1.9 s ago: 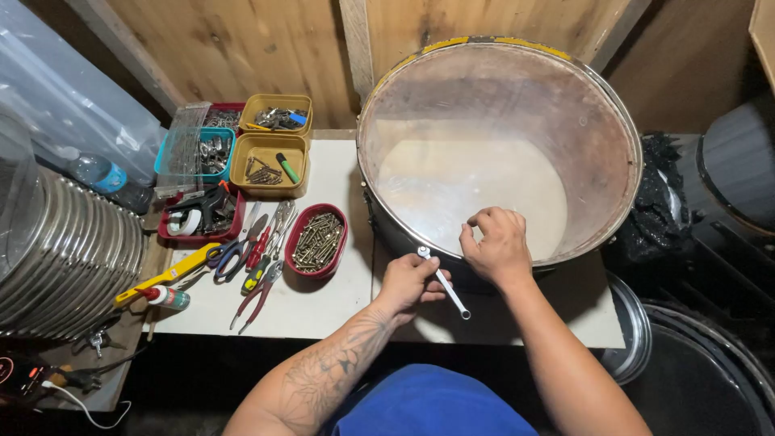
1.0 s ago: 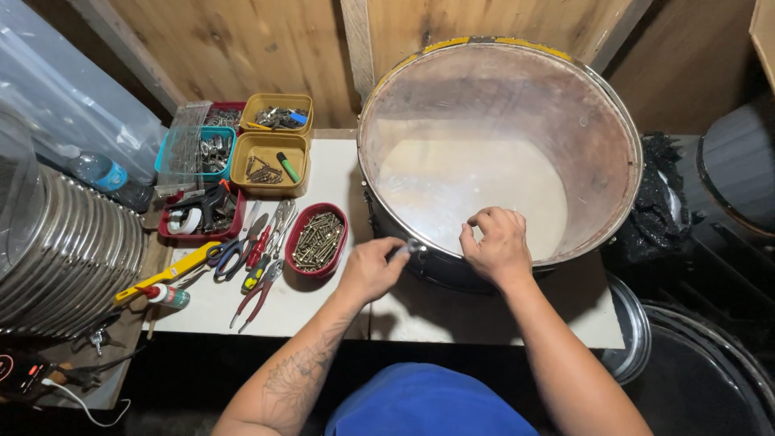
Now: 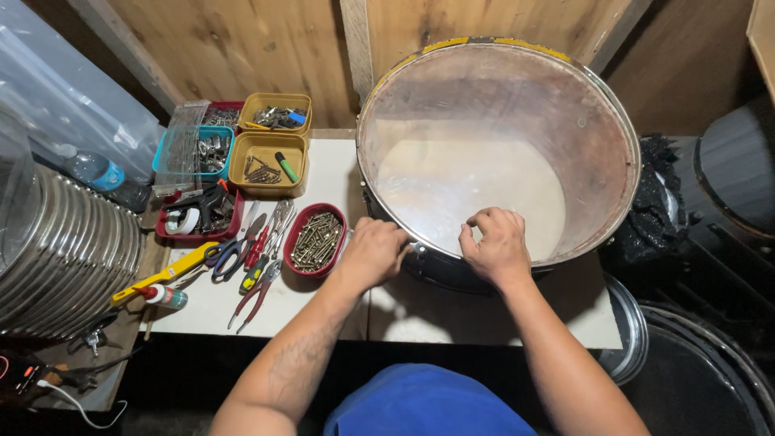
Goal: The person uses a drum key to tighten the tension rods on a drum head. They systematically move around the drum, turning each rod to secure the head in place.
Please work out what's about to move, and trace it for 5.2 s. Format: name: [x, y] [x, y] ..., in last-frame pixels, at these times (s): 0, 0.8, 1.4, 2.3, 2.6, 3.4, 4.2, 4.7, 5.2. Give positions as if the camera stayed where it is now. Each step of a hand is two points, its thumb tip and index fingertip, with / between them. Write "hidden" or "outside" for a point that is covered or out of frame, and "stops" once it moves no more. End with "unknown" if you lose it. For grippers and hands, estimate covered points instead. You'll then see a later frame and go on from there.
silver combination wrench: [401, 246] [424, 285] [400, 254] [416, 286] [400, 246] [428, 284] [397, 244] [410, 277] [435, 286]
left hand: [411, 249]/[399, 247] [440, 268]/[433, 273] [403, 254]/[402, 248] [431, 267]/[433, 269] [396, 251]/[394, 245] [430, 274]/[431, 276] [394, 250]/[392, 237] [416, 272]/[415, 272] [436, 272]/[437, 277]

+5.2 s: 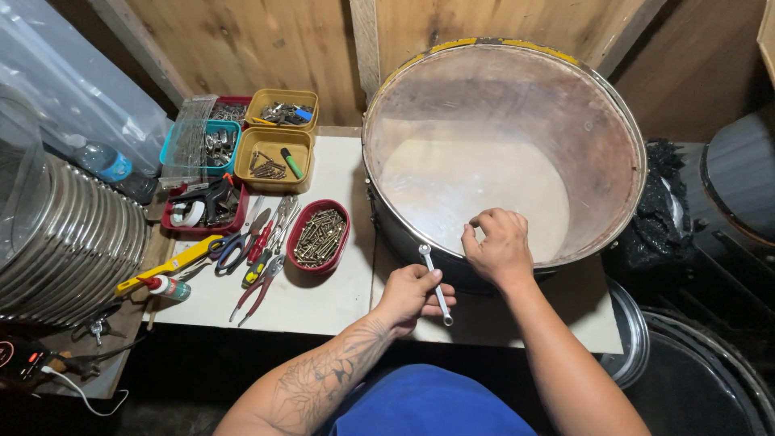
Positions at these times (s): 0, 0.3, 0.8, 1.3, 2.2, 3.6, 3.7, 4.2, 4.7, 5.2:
silver combination wrench: [437, 286] [444, 284] [402, 249] [412, 265] [446, 282] [443, 284] [443, 283] [405, 244] [421, 286] [442, 284]
left hand: [439, 272]/[439, 277] [443, 268]/[445, 276] [397, 254]/[398, 248] [410, 272]/[410, 268] [442, 270]/[448, 271] [440, 269]/[442, 271] [442, 268]/[443, 268] [403, 246]/[403, 243] [426, 273]/[426, 273] [439, 268]/[440, 272]

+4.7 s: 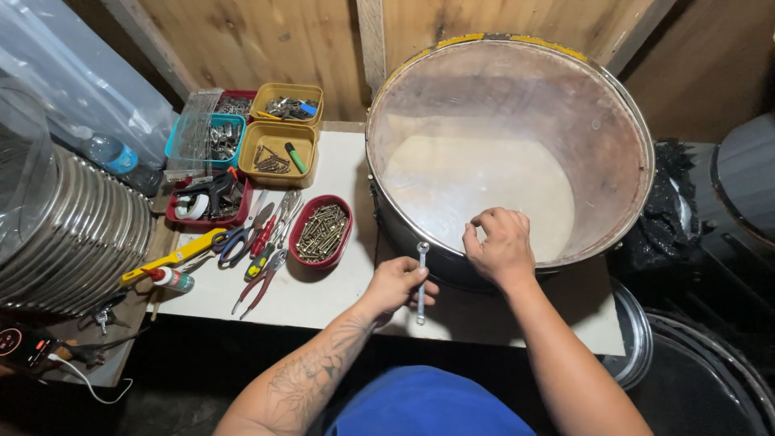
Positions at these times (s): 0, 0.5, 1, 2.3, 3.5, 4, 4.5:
silver combination wrench: [421, 283] [442, 282] [410, 252] [415, 278] [450, 279] [407, 248] [414, 262]
left hand: [426, 271]/[426, 271] [439, 266]/[441, 270] [407, 258]/[408, 252] [425, 267]/[432, 263] [445, 263]/[448, 264] [407, 254]/[407, 248] [415, 269]/[416, 261]

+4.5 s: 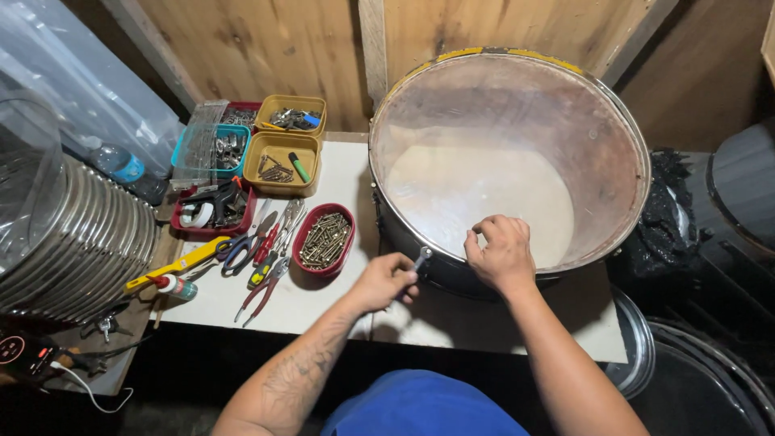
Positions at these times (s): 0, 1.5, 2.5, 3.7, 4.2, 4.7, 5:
silver combination wrench: [414, 269] [383, 257] [357, 255] [405, 266] stops
left hand: [415, 276]/[416, 269] [392, 265]/[384, 262] [378, 262]/[367, 264] [417, 269]/[409, 263] stops
right hand: [470, 234]/[476, 234] [465, 242]/[471, 244] [529, 266]/[542, 285] [539, 271]/[551, 282] [453, 245]/[463, 249] stops

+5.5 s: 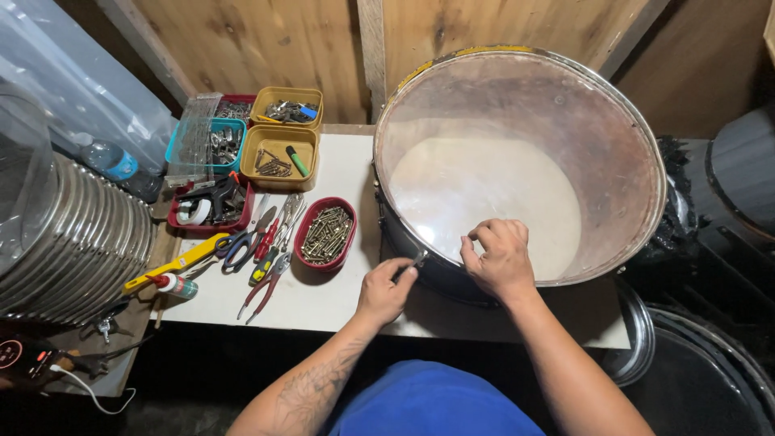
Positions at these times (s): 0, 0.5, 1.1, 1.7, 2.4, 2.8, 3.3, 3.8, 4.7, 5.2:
silver combination wrench: [408, 269] [434, 291] [428, 288] [405, 248] [441, 290] [410, 262] [409, 269] [438, 287] [404, 252] [430, 287]
left hand: [413, 270]/[414, 264] [431, 272]/[436, 272] [434, 271]/[433, 274] [405, 248]/[403, 243] [438, 272]/[433, 273] [420, 277]/[419, 268] [418, 277]/[415, 268] [436, 265]/[430, 266] [406, 254]/[404, 248] [430, 263]/[427, 268]
right hand: [464, 238]/[471, 241] [464, 239]/[471, 240] [464, 237]/[470, 240] [465, 239]/[471, 240] [464, 238]/[471, 240] [464, 238]/[471, 241] [463, 238]/[470, 242] [464, 237]/[470, 240] [462, 238]/[469, 238] [286, 408]/[354, 401]

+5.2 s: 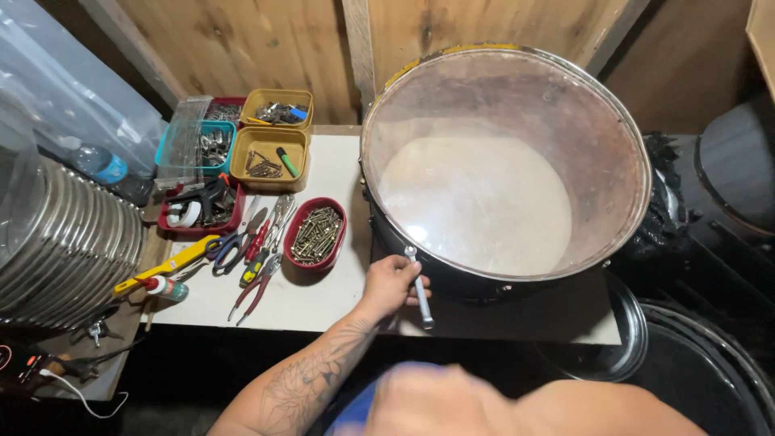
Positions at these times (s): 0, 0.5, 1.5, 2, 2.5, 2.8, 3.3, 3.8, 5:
silver combination wrench: [419, 287] [391, 247] [405, 258] [423, 293] [405, 250] [413, 286] [444, 288] [414, 262] [406, 276]
large black drum with clear head: [505, 174] [505, 174] [501, 158] [510, 170] [515, 165] [512, 166] stops
left hand: [419, 264]/[416, 268] [397, 253]/[399, 247] [402, 235]/[401, 238] [426, 264]/[428, 272] [413, 250]/[409, 247] [422, 269]/[420, 266] [436, 259]/[433, 263] [425, 263]/[424, 262] [421, 254]/[419, 253]

